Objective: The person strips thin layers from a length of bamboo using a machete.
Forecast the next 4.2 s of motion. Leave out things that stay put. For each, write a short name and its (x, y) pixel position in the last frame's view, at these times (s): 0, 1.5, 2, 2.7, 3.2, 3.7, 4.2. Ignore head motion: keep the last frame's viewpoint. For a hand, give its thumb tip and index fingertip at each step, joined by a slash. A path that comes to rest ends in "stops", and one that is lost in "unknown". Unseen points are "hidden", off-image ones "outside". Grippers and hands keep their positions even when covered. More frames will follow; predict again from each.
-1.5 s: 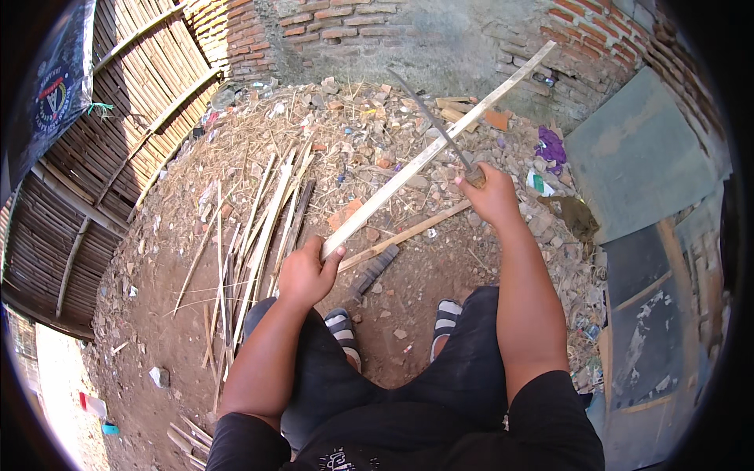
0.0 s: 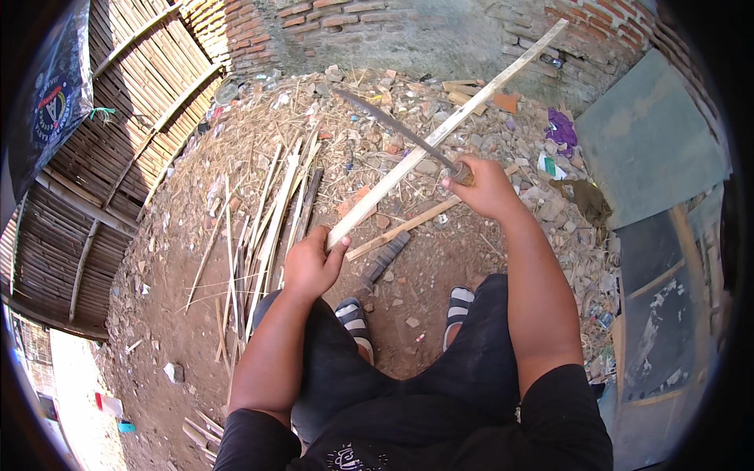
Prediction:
machete with wooden handle: (406, 132) (355, 217) (404, 131) (473, 90) (364, 191) (423, 117) (485, 95)
right hand: (445, 189)/(453, 170) (424, 221)/(425, 200) (453, 180)/(460, 163) (473, 152)/(485, 147) (436, 201)/(437, 184) (452, 174)/(461, 158) (483, 153)/(495, 149)

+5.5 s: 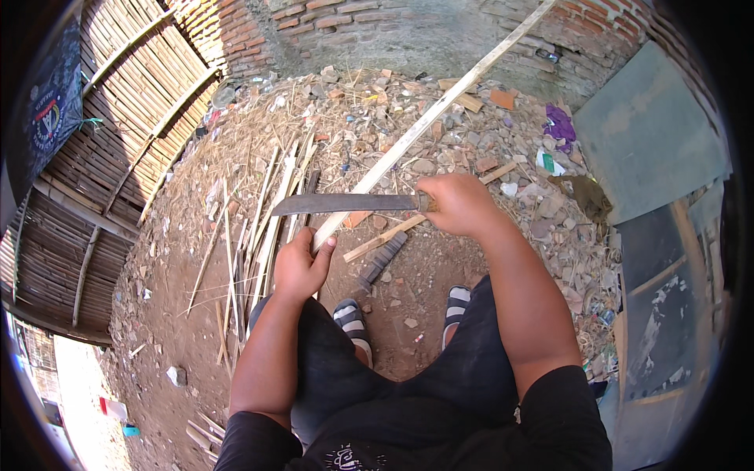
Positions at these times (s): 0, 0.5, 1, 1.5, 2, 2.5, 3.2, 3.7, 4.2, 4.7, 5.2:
machete with wooden handle: (355, 201) (425, 103) (394, 129) (343, 198) (414, 117) (359, 173) (349, 185) (348, 183) (401, 126) (373, 155) (346, 199)
left hand: (334, 240)/(316, 247) (338, 240)/(319, 248) (333, 239)/(314, 246) (347, 252)/(318, 250) (346, 252)/(319, 250) (345, 251)/(321, 245) (342, 248)/(320, 244) stops
right hand: (424, 208)/(426, 188) (450, 166)/(460, 154) (442, 176)/(452, 161) (420, 211)/(419, 197) (443, 173)/(454, 161) (427, 200)/(429, 183) (422, 206)/(423, 189) (424, 208)/(426, 192) (439, 178)/(451, 160) (431, 193)/(436, 174) (420, 216)/(416, 198)

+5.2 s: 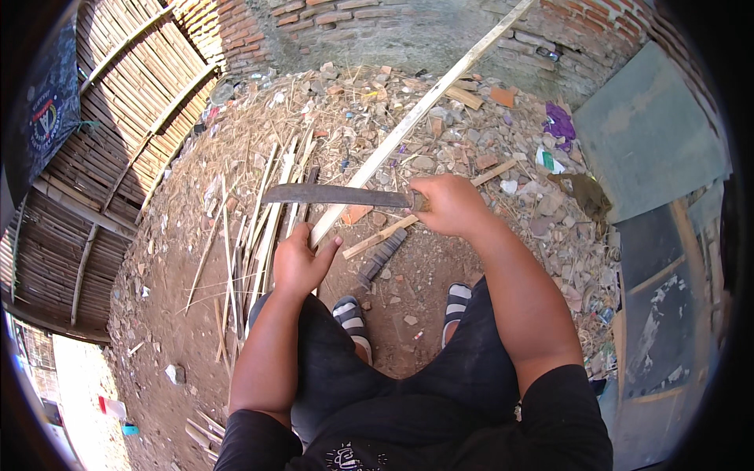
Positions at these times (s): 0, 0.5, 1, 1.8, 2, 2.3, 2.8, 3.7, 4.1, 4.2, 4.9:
machete with wooden handle: (344, 195) (409, 118) (342, 195) (348, 190) (356, 182) (418, 111) (366, 157) (407, 113) (333, 213) (350, 179) (361, 155)
right hand: (419, 213)/(415, 195) (444, 170)/(454, 150) (415, 211)/(420, 197) (420, 209)/(421, 191) (426, 200)/(428, 179) (443, 168)/(458, 150) (425, 189)/(436, 174) (439, 170)/(448, 154) (410, 217)/(408, 200) (417, 201)/(418, 183) (418, 197)/(424, 178)

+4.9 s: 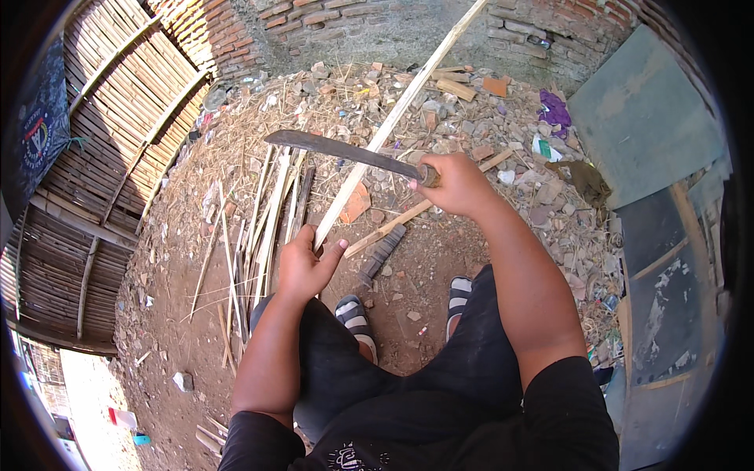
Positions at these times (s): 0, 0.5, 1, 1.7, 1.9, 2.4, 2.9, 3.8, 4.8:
machete with wooden handle: (353, 153) (376, 124) (341, 184) (354, 154) (359, 137) (340, 161) (340, 164) (348, 167) (331, 219)
right hand: (413, 192)/(419, 173) (423, 178)/(433, 161) (408, 217)/(414, 193) (416, 186)/(424, 169) (418, 183)/(423, 165) (405, 194)/(410, 175) (414, 196)/(411, 178) (410, 199)/(413, 179) (403, 217)/(405, 198)

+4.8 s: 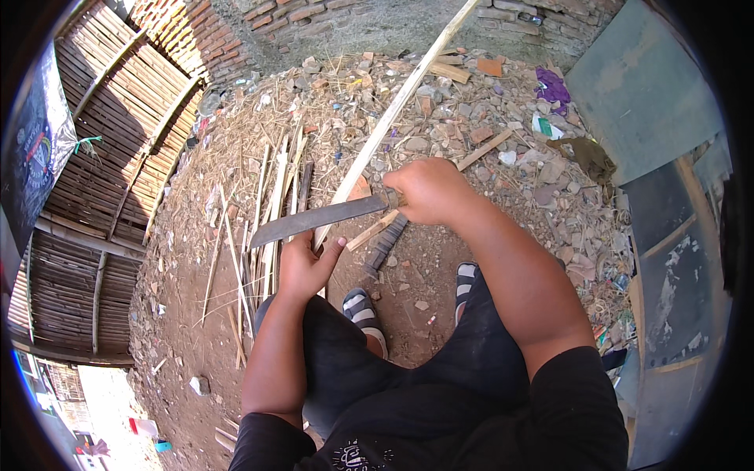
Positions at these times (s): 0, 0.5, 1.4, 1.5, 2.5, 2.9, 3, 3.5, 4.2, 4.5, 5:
machete with wooden handle: (326, 214) (336, 155) (326, 197) (350, 129) (339, 148) (352, 131) (372, 106) (327, 188) (328, 183) (338, 146) (383, 92)
right hand: (400, 206)/(401, 187) (405, 184)/(405, 161) (406, 196)/(404, 177) (413, 170)/(420, 148) (412, 178)/(410, 158) (418, 166)/(422, 147) (421, 155)/(430, 138) (407, 191)/(404, 171) (408, 188)/(405, 170) (408, 174)/(409, 156) (424, 146)/(434, 130)

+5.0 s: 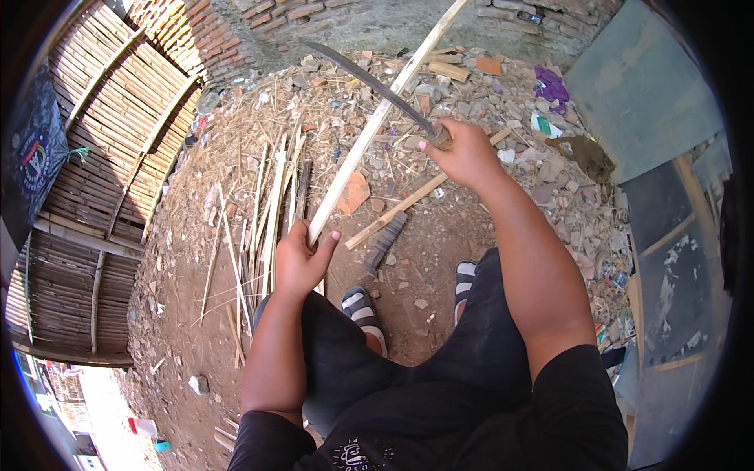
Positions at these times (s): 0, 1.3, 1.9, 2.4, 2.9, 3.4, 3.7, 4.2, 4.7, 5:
machete with wooden handle: (383, 91) (401, 76) (395, 81) (332, 169) (328, 174) (393, 79) (324, 196) (352, 120) (382, 92) (333, 174)
left hand: (336, 234)/(315, 236) (329, 233)/(313, 237) (323, 229)/(307, 242) stops
right hand: (423, 145)/(433, 129) (430, 139)/(444, 122) (429, 142)/(444, 127) (415, 175)/(413, 159) (410, 182)/(405, 163) (429, 137)/(441, 121) (408, 185)/(404, 169) (428, 157)/(427, 134) (433, 146)/(437, 126) (421, 180)/(413, 163)

